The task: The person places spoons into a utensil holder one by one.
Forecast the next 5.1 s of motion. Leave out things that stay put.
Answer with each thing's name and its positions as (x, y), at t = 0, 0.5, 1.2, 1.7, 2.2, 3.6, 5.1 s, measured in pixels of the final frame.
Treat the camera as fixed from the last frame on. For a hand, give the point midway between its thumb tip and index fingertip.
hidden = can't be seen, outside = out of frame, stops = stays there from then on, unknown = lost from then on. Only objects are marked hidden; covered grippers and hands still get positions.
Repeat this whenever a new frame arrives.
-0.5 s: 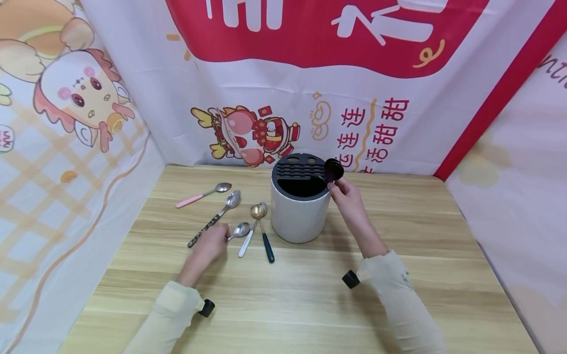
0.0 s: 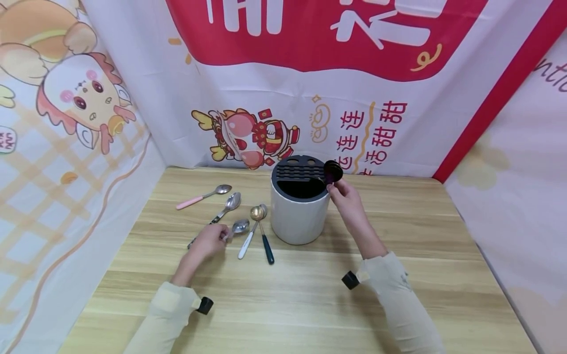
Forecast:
steel spoon with white patterned handle: (228, 237) (224, 235) (227, 222) (231, 218) (235, 212) (267, 176) (295, 178)
left hand: (224, 240) (227, 228) (229, 213) (234, 210) (236, 202) (265, 165) (293, 169)

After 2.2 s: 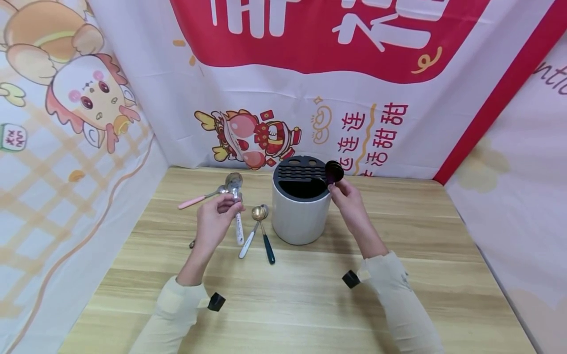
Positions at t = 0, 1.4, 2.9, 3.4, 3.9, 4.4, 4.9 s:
steel spoon with white patterned handle: (237, 210) (268, 175) (296, 178) hidden hidden hidden hidden
left hand: (238, 201) (266, 165) (295, 169) (294, 172) (269, 172) (257, 191) (257, 205)

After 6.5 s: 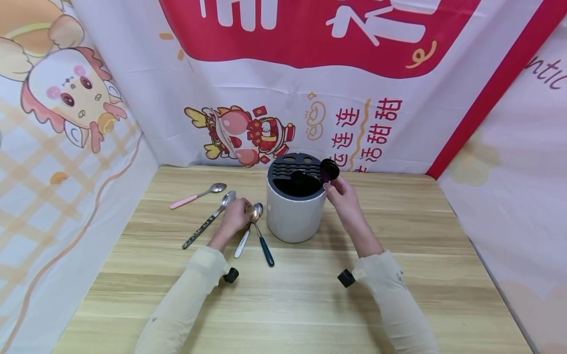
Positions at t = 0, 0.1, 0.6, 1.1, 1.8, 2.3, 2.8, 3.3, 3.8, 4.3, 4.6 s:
gold spoon with dark green handle: (260, 236) (261, 236) (260, 236) (255, 231) (250, 225) (255, 221) (257, 210) (260, 201) (262, 191) (268, 177) (271, 171)
left hand: (247, 210) (247, 211) (247, 205) (245, 198) (245, 191) (244, 185) (240, 173) (240, 163) (239, 150) (238, 138) (241, 133)

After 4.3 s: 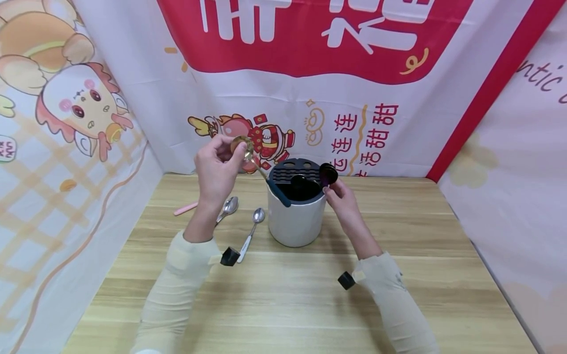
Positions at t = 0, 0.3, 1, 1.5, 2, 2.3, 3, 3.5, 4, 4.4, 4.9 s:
left hand: (238, 143) (241, 139) (260, 150) (271, 158) (259, 170) (250, 194) (248, 220) (250, 229) (248, 235) stops

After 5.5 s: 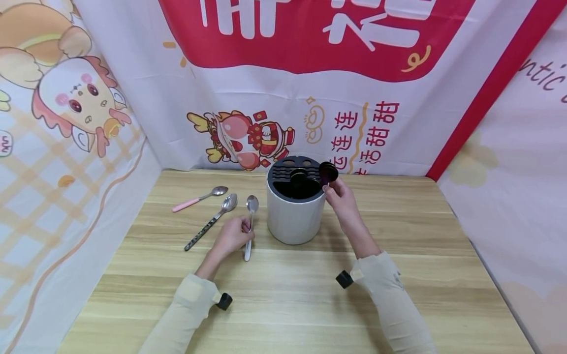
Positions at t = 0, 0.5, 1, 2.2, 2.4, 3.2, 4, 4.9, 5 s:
steel spoon with plain white handle: (250, 229) (251, 225) (252, 220) (255, 212) (256, 210) (261, 195) (269, 180) (277, 167) (277, 164)
left hand: (248, 233) (248, 228) (251, 222) (253, 207) (253, 205) (258, 191) (268, 174) (275, 161) (275, 161)

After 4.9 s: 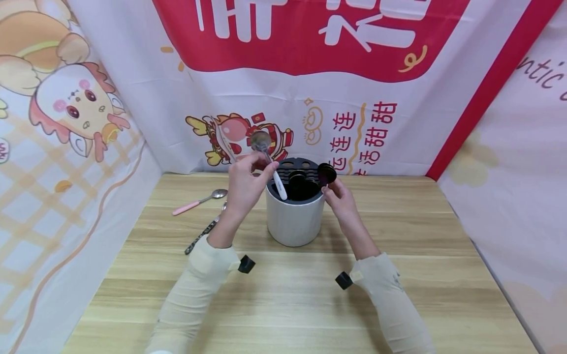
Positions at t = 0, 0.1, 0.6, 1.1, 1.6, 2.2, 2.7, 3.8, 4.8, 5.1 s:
steel spoon with plain white handle: (273, 169) (273, 167) (281, 187) hidden hidden hidden hidden hidden hidden hidden
left hand: (272, 163) (272, 163) (274, 166) (275, 172) (267, 173) (269, 176) (241, 184) (214, 216) (214, 222) (218, 220)

